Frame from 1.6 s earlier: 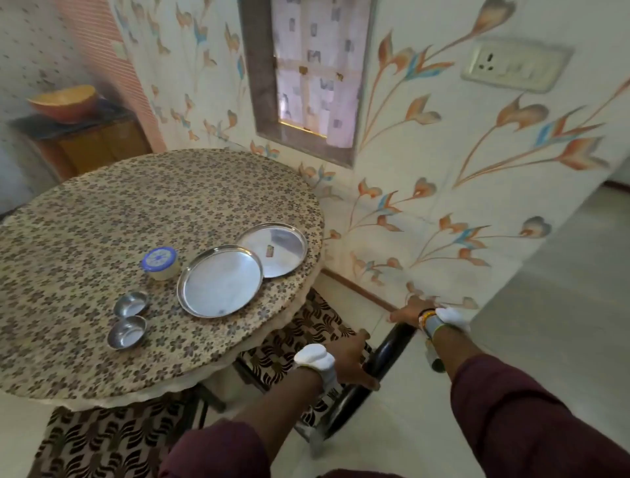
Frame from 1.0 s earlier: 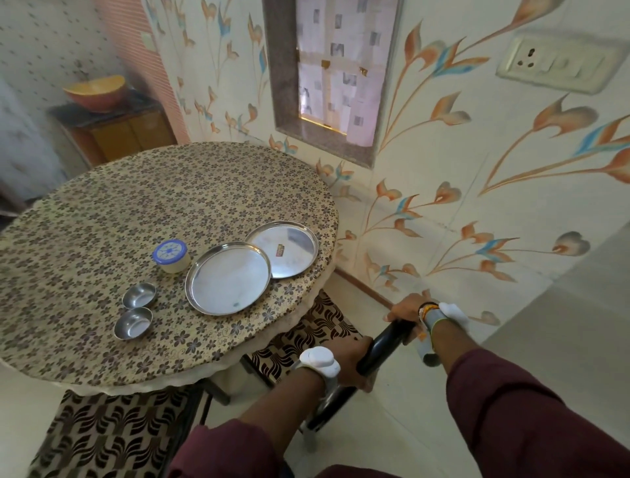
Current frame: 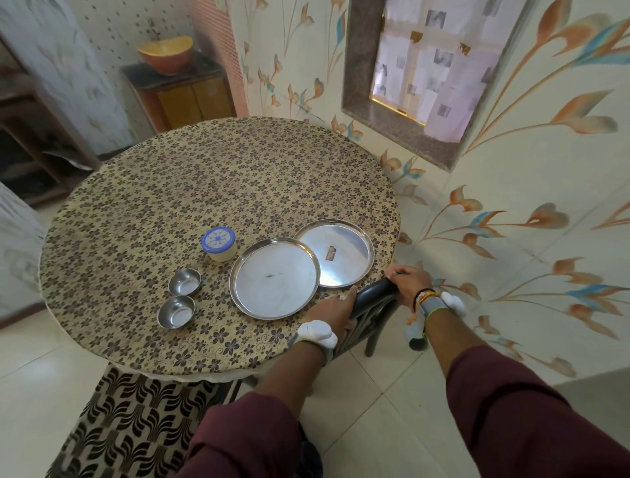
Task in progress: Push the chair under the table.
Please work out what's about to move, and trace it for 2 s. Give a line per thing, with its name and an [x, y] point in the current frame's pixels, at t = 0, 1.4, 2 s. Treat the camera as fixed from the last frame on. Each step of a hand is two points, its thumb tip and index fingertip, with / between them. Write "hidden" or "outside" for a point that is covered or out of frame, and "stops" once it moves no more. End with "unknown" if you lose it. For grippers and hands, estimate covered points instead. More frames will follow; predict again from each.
black chair with patterned seat: [364, 315] [168, 434] [168, 434]
black chair with patterned seat: [133, 424] outside outside
left hand: [348, 319]/[354, 284] outside outside
right hand: [384, 272]/[383, 271] outside outside

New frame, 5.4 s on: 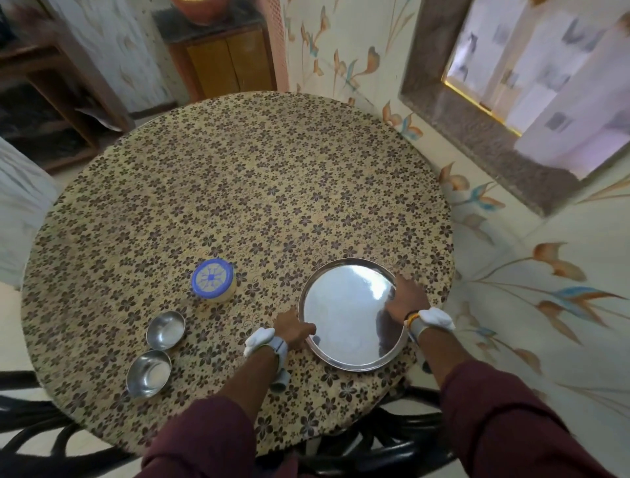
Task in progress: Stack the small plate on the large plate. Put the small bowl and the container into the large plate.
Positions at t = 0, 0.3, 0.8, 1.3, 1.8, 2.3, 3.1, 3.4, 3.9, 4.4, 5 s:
plain steel plate: [352, 314] [353, 315] [308, 323] [259, 340] stops
small steel bowl: [149, 374] [149, 374] [149, 374] [149, 374] [161, 370] [166, 360] [249, 372] stops
small steel bowl: [165, 330] [165, 330] [165, 330] [165, 330] [165, 330] [165, 330] [165, 330] [157, 329] [184, 322] [222, 343] [223, 341]
left hand: [315, 330]/[310, 325] [321, 336]/[312, 327] [275, 338]/[267, 332] [223, 359]/[217, 354] [143, 355]/[134, 354] [145, 360]/[132, 374] [174, 355]/[179, 360] [137, 338]/[131, 333] [165, 325]/[163, 324] [201, 336]/[196, 339] [191, 285]/[188, 269]
right hand: [390, 296]/[394, 288] [386, 301]/[393, 289] [345, 309]/[354, 293] [287, 329]/[302, 306] [159, 363]/[174, 346] [158, 349]/[170, 342] [206, 337]/[218, 333] [150, 328]/[165, 316] [180, 310]/[190, 309] [218, 324]/[230, 318] [209, 270]/[227, 256]

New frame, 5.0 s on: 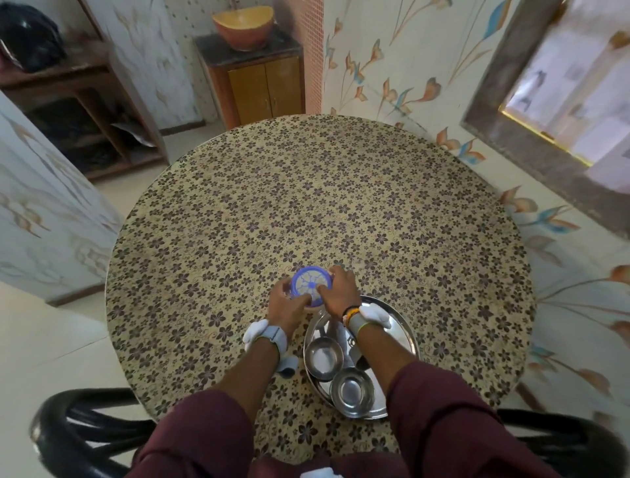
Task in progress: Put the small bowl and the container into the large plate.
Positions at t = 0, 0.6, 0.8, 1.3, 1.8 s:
plain steel plate: [362, 355] [362, 355] [362, 355] [369, 354] [419, 300]
small steel bowl: [351, 391] [351, 391] [351, 391] [345, 391] [392, 333]
small steel bowl: [324, 358] [324, 358] [324, 358] [323, 356] [376, 298]
container with blue lid: [311, 286] [341, 316] [344, 319] [344, 319] [400, 267]
left hand: [310, 300]/[295, 285] [343, 328]/[323, 308] [335, 326]/[305, 316] [340, 357]/[324, 374] [395, 295]/[384, 310]
right hand: [320, 286]/[330, 272] [352, 317]/[359, 305] [373, 319]/[377, 309] [396, 335]/[405, 319] [443, 285]/[451, 281]

